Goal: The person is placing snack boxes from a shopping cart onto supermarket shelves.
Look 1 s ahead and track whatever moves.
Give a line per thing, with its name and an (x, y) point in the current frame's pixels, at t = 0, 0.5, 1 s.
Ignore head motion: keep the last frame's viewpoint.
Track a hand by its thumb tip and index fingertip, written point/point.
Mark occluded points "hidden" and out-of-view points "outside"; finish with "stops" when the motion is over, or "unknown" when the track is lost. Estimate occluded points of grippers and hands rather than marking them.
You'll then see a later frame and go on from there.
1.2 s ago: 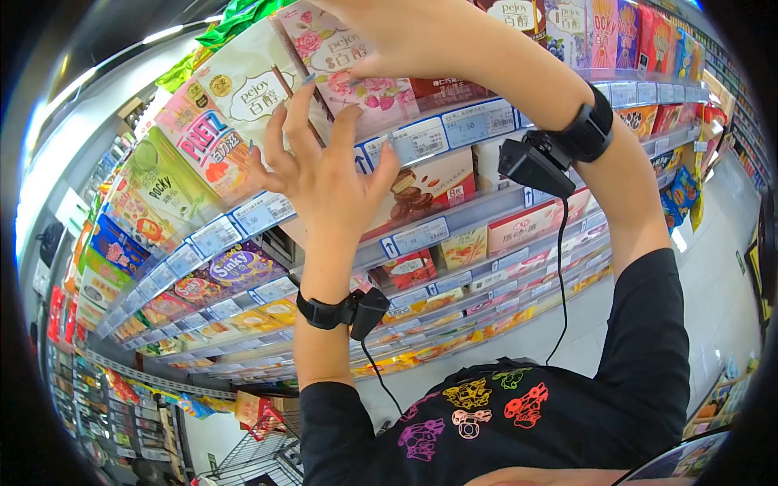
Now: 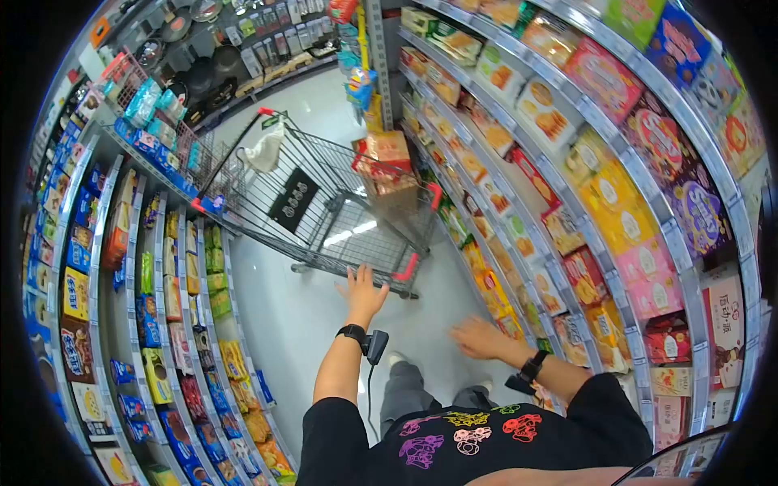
wire shopping cart with red corners: (331, 207) (314, 201) (298, 210)
left hand: (389, 291)/(378, 267) (337, 279)/(332, 261) (351, 270)/(349, 268)
right hand: (463, 346)/(450, 330) (389, 287)/(397, 280) (407, 258)/(408, 248)

